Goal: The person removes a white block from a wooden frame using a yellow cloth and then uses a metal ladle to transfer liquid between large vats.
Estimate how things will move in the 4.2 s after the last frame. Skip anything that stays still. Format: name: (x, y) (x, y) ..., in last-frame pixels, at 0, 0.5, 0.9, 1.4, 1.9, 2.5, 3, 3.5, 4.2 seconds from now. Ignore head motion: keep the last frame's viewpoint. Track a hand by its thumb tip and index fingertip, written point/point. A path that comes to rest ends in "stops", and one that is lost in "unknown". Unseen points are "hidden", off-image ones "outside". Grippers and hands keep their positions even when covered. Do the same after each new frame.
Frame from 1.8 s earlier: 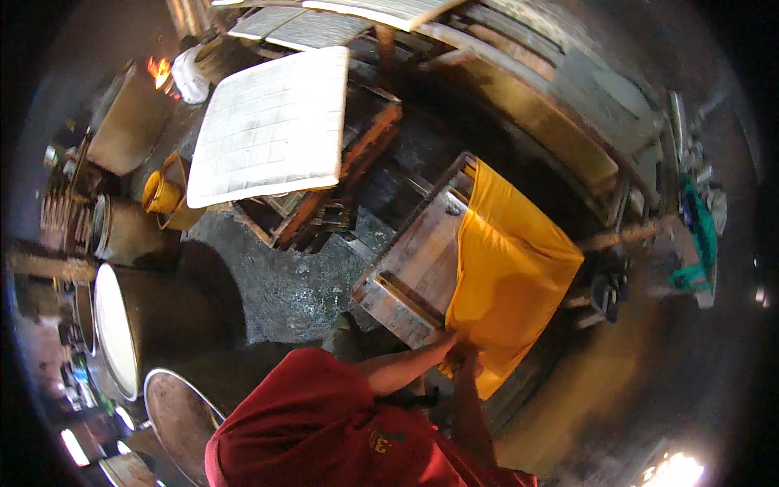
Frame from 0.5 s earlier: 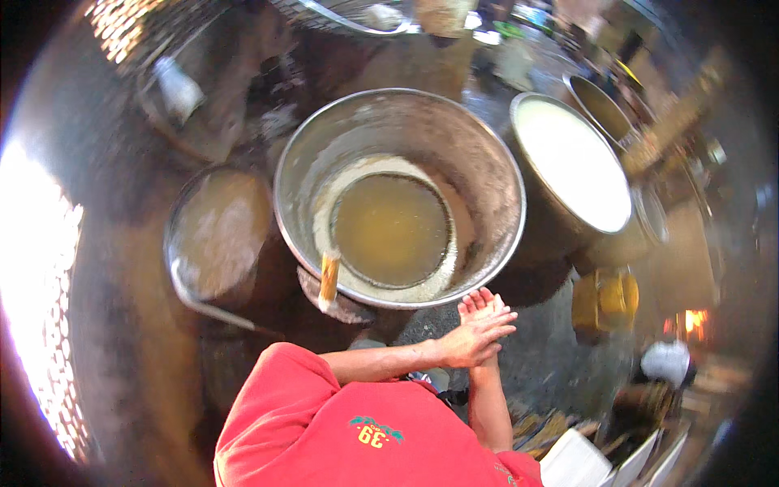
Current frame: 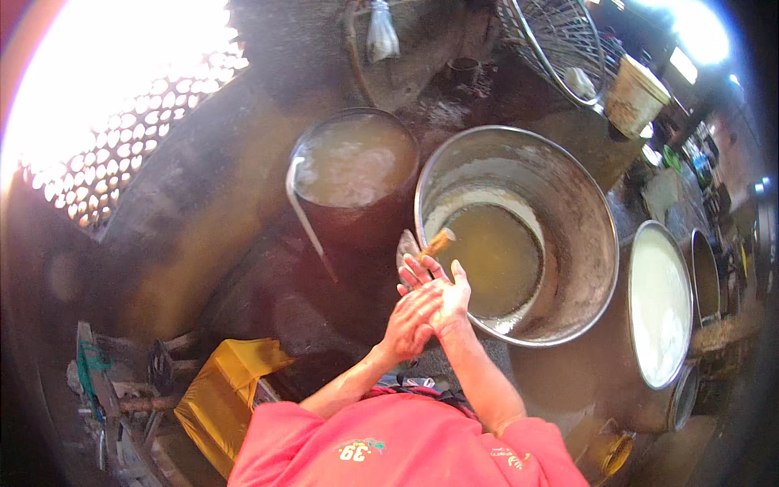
metal ladle with wooden handle: (411, 253) (421, 269) (393, 269) (521, 239) (492, 281) (498, 266) (576, 255) (642, 293) (649, 312)
left hand: (433, 321)/(439, 299) (293, 393)/(289, 389) (355, 369)/(351, 368) (390, 298)/(389, 302) (395, 287)/(393, 293) (406, 290)/(406, 290) (383, 412)/(389, 415) (442, 375)/(449, 378) (463, 335)/(462, 329)
right hand: (459, 263)/(430, 260) (435, 265)/(428, 249) (452, 262)/(442, 240) (541, 269)/(544, 271) (506, 306)/(512, 307) (507, 314)/(510, 313) (581, 309)/(580, 312) (637, 339)/(636, 341) (636, 347)/(637, 349)

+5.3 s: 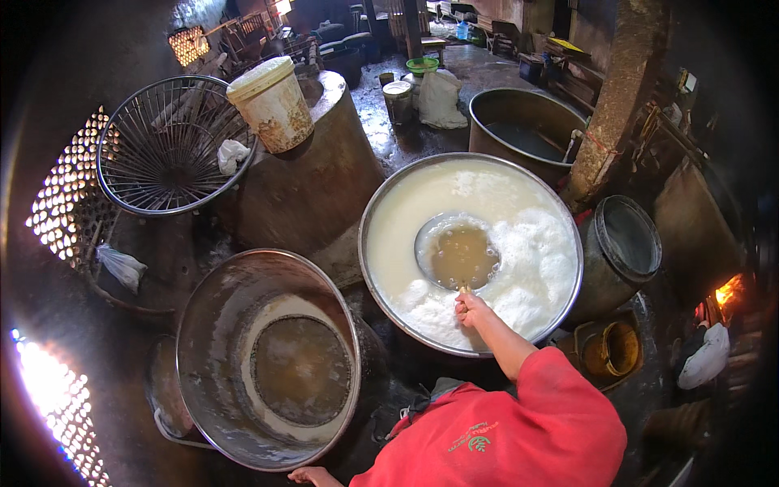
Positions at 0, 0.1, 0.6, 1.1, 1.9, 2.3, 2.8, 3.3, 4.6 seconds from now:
metal ladle with wooden handle: (458, 254) (459, 255) (474, 265) (487, 255) (484, 261) (538, 252) (459, 128) (291, 348) (294, 373)
left hand: (290, 466)/(296, 466) (284, 465)/(290, 464) (274, 456)/(279, 456) (271, 455)/(276, 455) (263, 461)/(266, 457) (245, 458)/(247, 456) (249, 457)/(253, 459) (253, 463)/(259, 468) (254, 464)/(260, 469)
right hand: (456, 300)/(460, 300) (455, 300)/(459, 300) (468, 309)/(470, 309) (473, 298)/(477, 297) (496, 299)/(499, 296) (553, 281)/(556, 279) (473, 234)/(484, 226) (330, 375)/(332, 372) (339, 393)/(340, 385)

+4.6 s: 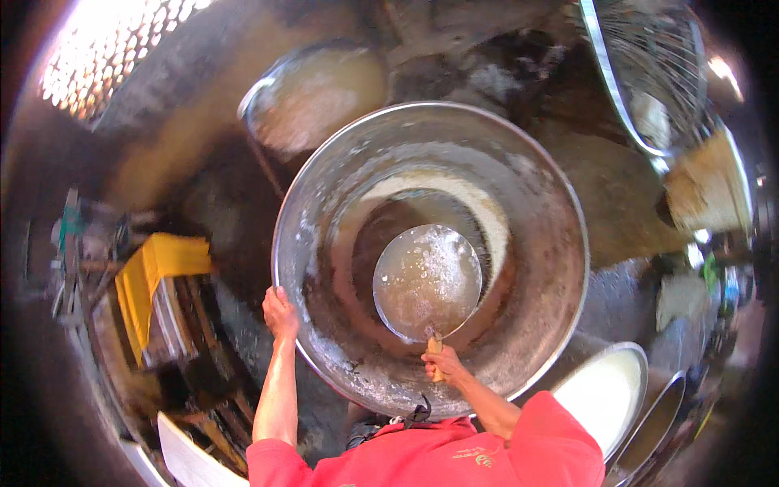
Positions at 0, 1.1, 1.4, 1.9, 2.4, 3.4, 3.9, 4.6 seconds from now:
metal ladle with wooden handle: (427, 285) (544, 453) (537, 461) (535, 456) (537, 456) (567, 439) (544, 482) (650, 387)
left hand: (281, 288)/(277, 289) (279, 248)/(270, 246) (282, 251)/(274, 248) (283, 249)/(279, 246) (280, 249)/(277, 246) (284, 250)/(278, 246) (276, 246)/(268, 243) (279, 261)/(271, 259)
right hand: (425, 357)/(434, 354) (500, 464)/(499, 466) (498, 458)/(496, 461) (513, 441)/(508, 441) (522, 444)/(517, 441) (540, 445)/(536, 447) outside (569, 409)/(570, 407)

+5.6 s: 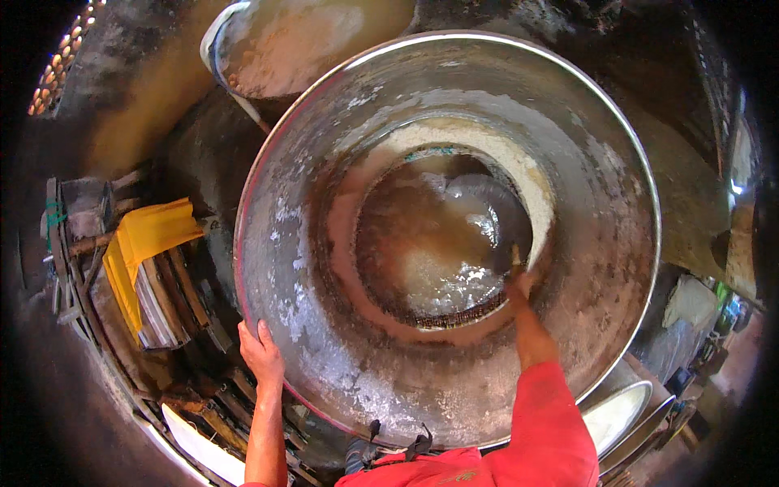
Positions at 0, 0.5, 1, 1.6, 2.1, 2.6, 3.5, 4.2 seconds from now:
metal ladle with wooden handle: (477, 229) (428, 258) (547, 367) (557, 450) (543, 451) (528, 449) (546, 457) (542, 464)
left hand: (261, 323)/(252, 320) (265, 319)/(256, 314) (265, 286)/(258, 283) (259, 244)/(250, 240) (270, 245)/(259, 239) (282, 241)/(270, 233) (298, 235)/(284, 226) (265, 240)/(253, 232)
right hand: (506, 277)/(514, 263) (421, 329)/(426, 326) (502, 435)/(510, 432) (511, 462)/(509, 465) (510, 442)/(507, 445) (509, 437)/(505, 433) (535, 441)/(531, 442) (515, 473)/(514, 471)

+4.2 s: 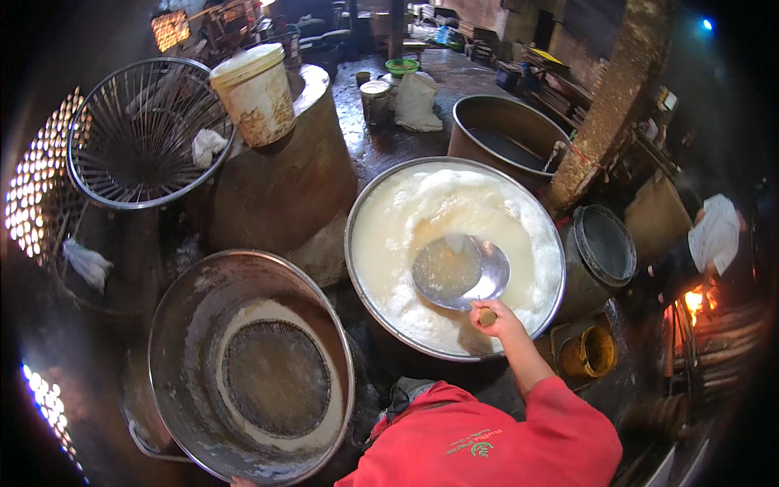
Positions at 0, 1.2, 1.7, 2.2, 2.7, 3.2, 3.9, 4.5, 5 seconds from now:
metal ladle with wooden handle: (461, 274) (256, 372) (270, 328) (301, 366) (259, 395) (303, 283) (455, 276) (464, 272) (480, 281)
left hand: (231, 468)/(231, 475) (245, 478)/(247, 484) (249, 480)/outside (249, 483)/outside (252, 481)/outside (242, 474)/(244, 479) (233, 470)/(233, 476) (233, 469)/(234, 476) (235, 476)/(236, 482)
right hand: (477, 303)/(478, 304) (290, 412)/(297, 411) (306, 325)/(301, 312) (336, 364)/(338, 365) (302, 419)/(304, 417) (360, 327)/(365, 325) (460, 323)/(466, 324) (440, 311)/(443, 313) (467, 314)/(472, 315)

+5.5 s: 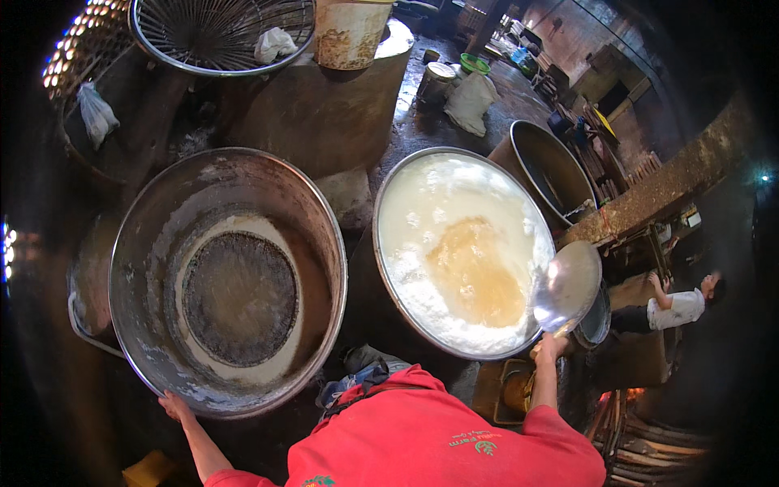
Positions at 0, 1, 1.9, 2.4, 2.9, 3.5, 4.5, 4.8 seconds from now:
metal ladle with wooden handle: (567, 289) (244, 314) (234, 313) (245, 230) (430, 220) (466, 269) (553, 181) (272, 177)
left hand: (164, 393)/(162, 399) (178, 403)/(178, 411) (182, 405)/(179, 410) (174, 396)/(173, 402) (166, 390)/(166, 396) (161, 380)/(160, 387) (167, 397)/(164, 402) (171, 397)/(170, 403)
right hand: (542, 328)/(547, 329) (281, 329)/(280, 323) (264, 347)/(267, 347) (283, 290)/(288, 288) (437, 276)/(443, 278) (445, 311)/(449, 313) (517, 245)/(524, 245) (297, 255)/(304, 255)

